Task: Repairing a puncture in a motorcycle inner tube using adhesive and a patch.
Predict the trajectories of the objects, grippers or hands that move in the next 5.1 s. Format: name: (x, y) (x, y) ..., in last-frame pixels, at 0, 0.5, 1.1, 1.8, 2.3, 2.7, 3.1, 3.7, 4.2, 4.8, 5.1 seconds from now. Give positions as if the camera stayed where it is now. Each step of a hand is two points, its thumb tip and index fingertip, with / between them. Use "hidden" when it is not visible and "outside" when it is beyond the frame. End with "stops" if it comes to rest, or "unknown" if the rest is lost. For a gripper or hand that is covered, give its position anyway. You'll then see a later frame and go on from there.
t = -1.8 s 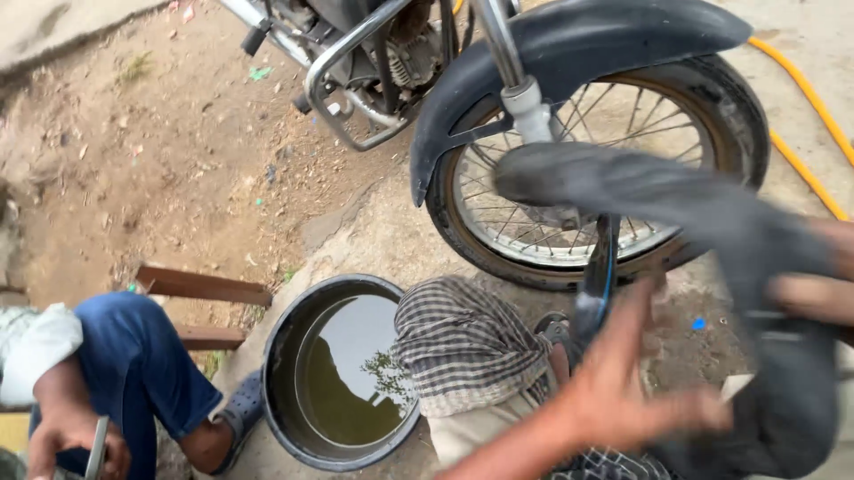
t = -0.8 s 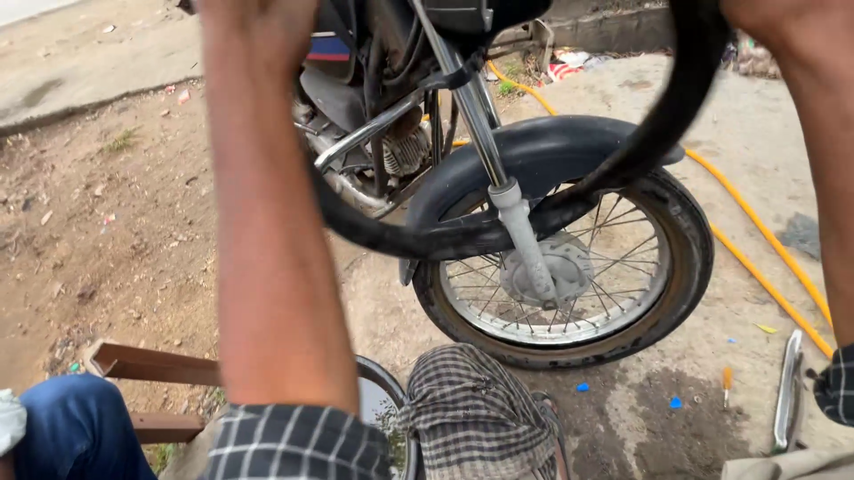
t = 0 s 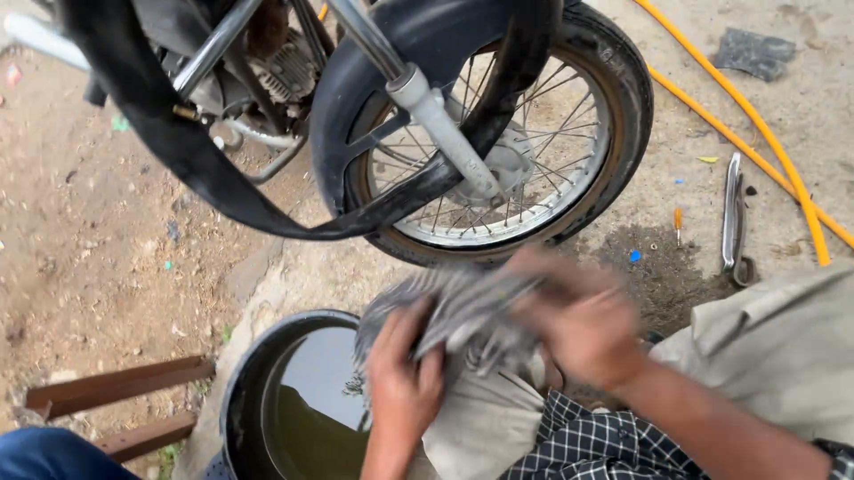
checked cloth rag: (456, 313) (592, 234) (541, 270) (637, 178) (566, 220) (520, 247) (485, 268) (616, 196) (500, 194) (510, 241) (504, 237)
motorcycle front wheel with tire: (491, 149) (491, 149) (491, 149) (501, 151) (498, 173) (494, 161) (498, 177) (488, 157) (483, 148) (493, 172) (491, 166)
left hand: (441, 345)/(419, 294) (445, 166)/(411, 160) (460, 148)/(444, 138) (462, 140)/(450, 132) (456, 136)/(442, 130) (455, 130)/(440, 125) (459, 133)/(444, 127) stops
right hand: (529, 299)/(505, 281) (578, 221)/(595, 229) (501, 292)/(504, 294) (587, 223)/(592, 223) (505, 275)/(499, 272) (601, 221)/(604, 223) (503, 278)/(488, 260) (569, 230)/(571, 228) (529, 232)/(518, 211) (529, 260)/(527, 253) (528, 263)/(520, 246)

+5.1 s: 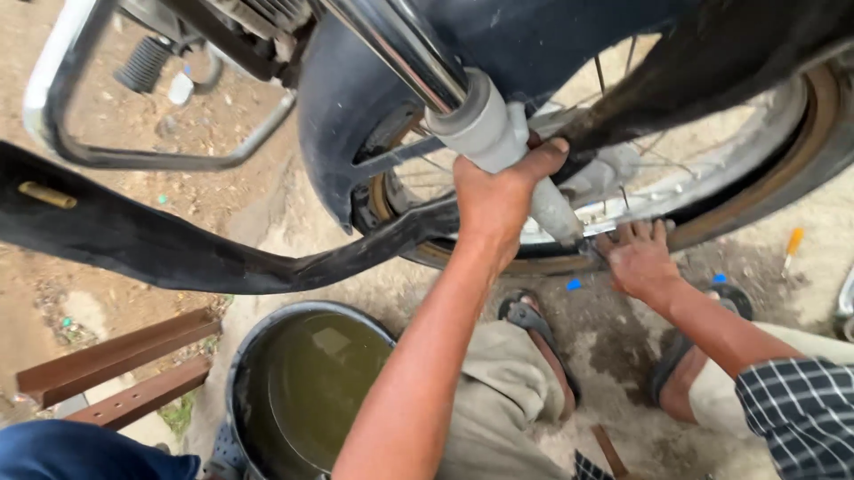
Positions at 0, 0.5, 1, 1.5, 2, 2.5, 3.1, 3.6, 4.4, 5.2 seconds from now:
checked cloth rag: (594, 245) (610, 242) (608, 233) (605, 232) (601, 230) (614, 231) (627, 232) (629, 231) (633, 229) (585, 248)
motorcycle front wheel with tire: (600, 153) (613, 161) (604, 157) (614, 161) (606, 158) (605, 153) (612, 156) (619, 157) (608, 155) (608, 157)
left hand: (562, 143)/(538, 133) (504, 304)/(488, 269) (515, 248)/(512, 254) (516, 256)/(516, 258) (516, 253)/(516, 258) (518, 249)/(517, 253) (500, 255)/(496, 258) (575, 269)/(578, 262) (511, 249)/(509, 256) (498, 254)/(497, 261)
right hand: (616, 267)/(610, 239) (641, 252)/(629, 230) (637, 249)/(618, 227) (588, 262)/(607, 260) (582, 253)/(562, 238) (617, 266)/(628, 251) (631, 255)/(632, 254) (667, 251)/(665, 237) (666, 245)/(670, 232) (602, 263)/(601, 264)

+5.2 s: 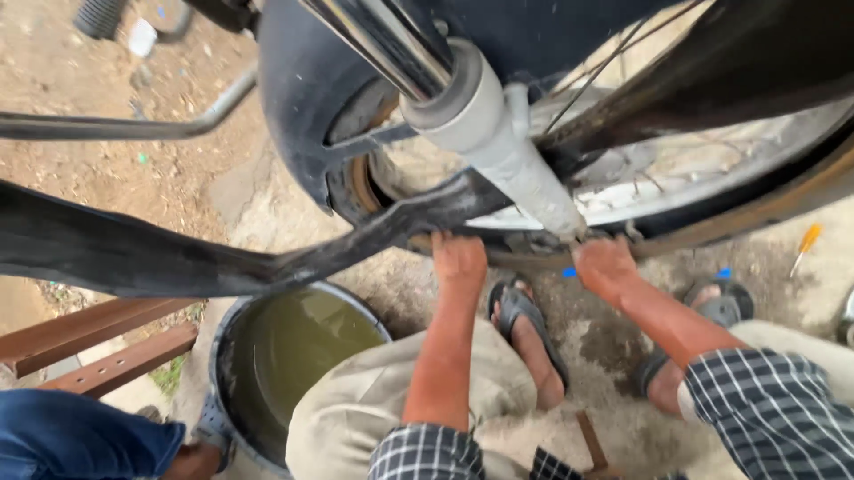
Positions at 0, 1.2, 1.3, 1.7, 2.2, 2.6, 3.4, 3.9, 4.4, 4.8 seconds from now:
checked cloth rag: (567, 240) (613, 227) (638, 227) (723, 189) (589, 227) (602, 226) (630, 224) (723, 191) (608, 222) (716, 175)
motorcycle front wheel with tire: (594, 153) (601, 152) (605, 154) (584, 152) (605, 153) (609, 149) (605, 148) (597, 148) (606, 144) (571, 144)
left hand: (474, 247)/(473, 253) (496, 242)/(496, 247) (514, 252)/(513, 254) (559, 259)/(562, 245) (517, 249)/(516, 243) (520, 249)/(519, 241) (484, 240)/(482, 247) (558, 260)/(558, 245) (479, 236)/(479, 241) (566, 258)/(562, 242)
right hand: (584, 257)/(582, 257) (609, 252)/(614, 253) (635, 251)/(639, 254) (648, 236)/(652, 230) (577, 266)/(584, 259) (709, 227)/(717, 219) (622, 250)/(625, 253) (642, 241)/(650, 242) (581, 252)/(583, 255) (674, 219)/(679, 218)

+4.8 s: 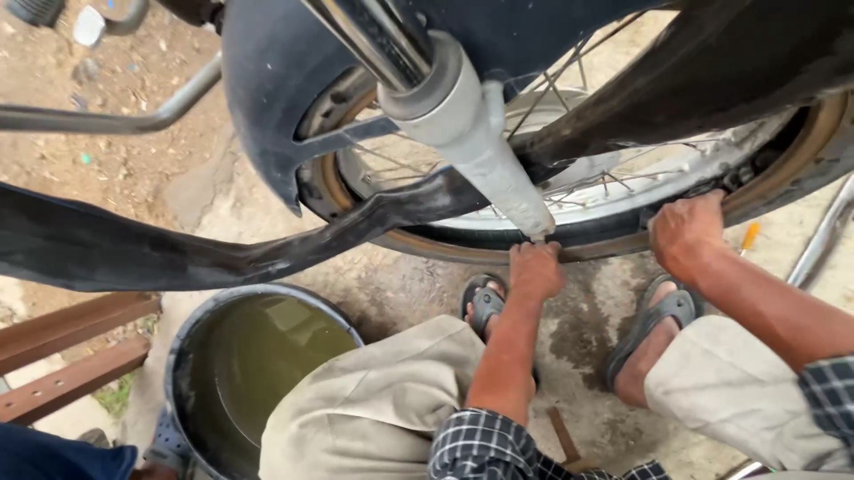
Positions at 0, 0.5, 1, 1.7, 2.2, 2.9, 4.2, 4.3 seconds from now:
checked cloth rag: (707, 189) (600, 236) (718, 199) hidden hidden hidden hidden (582, 248)
motorcycle front wheel with tire: (567, 153) (596, 162) (567, 165) (594, 157) (595, 157) (602, 157) (590, 172) (585, 175)
left hand: (559, 266)/(555, 250) (482, 241)/(474, 240) (551, 269)/(553, 259) (508, 259)/(502, 249) (512, 272)/(506, 246) (509, 264)/(505, 247) (472, 252)/(466, 252) (471, 260)/(466, 264)
right hand: (666, 231)/(671, 230) (562, 266)/(569, 264) (651, 246)/(656, 242) (687, 243)/(696, 235) (639, 245)/(649, 240) (663, 248)/(669, 246) (567, 283)/(576, 274) (560, 282)/(573, 274)

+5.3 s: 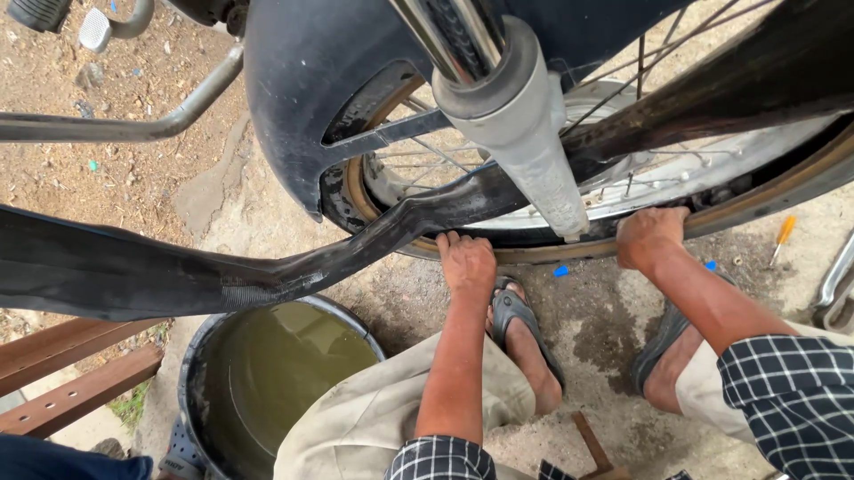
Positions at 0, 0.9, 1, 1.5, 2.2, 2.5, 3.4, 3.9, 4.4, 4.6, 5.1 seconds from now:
checked cloth rag: (694, 203) (566, 234) (646, 216) outside outside stops
motorcycle front wheel with tire: (594, 153) (587, 139) (589, 139) (568, 136) (509, 165) (508, 167) (528, 172) (533, 175) (520, 170) (530, 169) (547, 184)
left hand: (479, 245)/(476, 251) (477, 240)/(475, 244) (483, 234)/(480, 242) (641, 285)/(620, 239) (658, 283)/(634, 256) (676, 282)/(646, 254) (711, 295)/(681, 242) (696, 291)/(673, 241) (693, 280)/(658, 227) (701, 279)/(669, 237) (717, 290)/(685, 261)
right hand: (630, 250)/(637, 238) (593, 221)/(591, 212) (678, 191)/(679, 192) outside outside outside outside outside outside (837, 295)/outside (745, 277)/(775, 207)

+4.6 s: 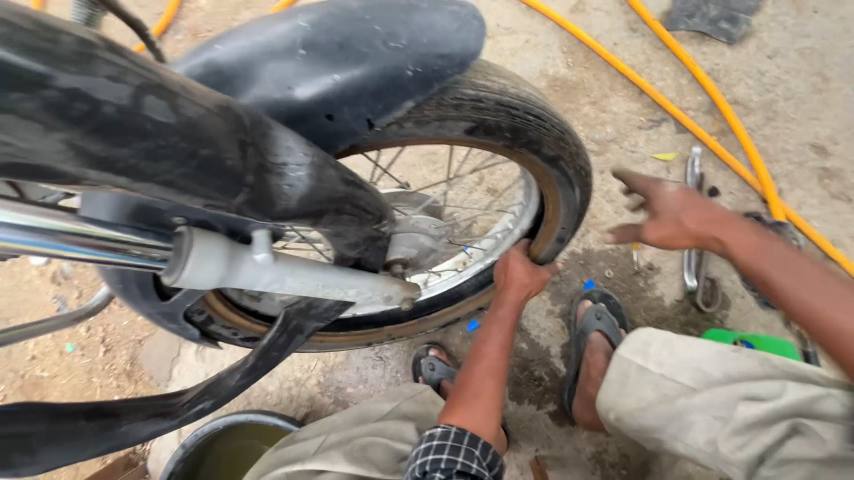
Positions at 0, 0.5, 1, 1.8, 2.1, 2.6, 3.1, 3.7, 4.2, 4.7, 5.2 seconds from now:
motorcycle front wheel with tire: (414, 227) (418, 231) (431, 328) (419, 337) (429, 332) (426, 328) (427, 334) (424, 332) (432, 337) (393, 290) (376, 296)
left hand: (560, 265)/(533, 244) (568, 269)/(547, 257) (526, 362)/(511, 304) (431, 397)/(450, 332) (434, 395)/(453, 331) (428, 400)/(447, 329) (427, 401)/(448, 329) (426, 401)/(445, 325) (431, 401)/(451, 326) (392, 351)/(394, 302) (374, 354)/(376, 279)
right hand: (607, 239)/(618, 169) (556, 248)/(563, 199) (575, 354)/(564, 239) (532, 397)/(538, 292) (536, 362)/(558, 251) (516, 416)/(541, 267) (526, 402)/(532, 256) (516, 391)/(535, 281) (539, 394)/(567, 272) unknown

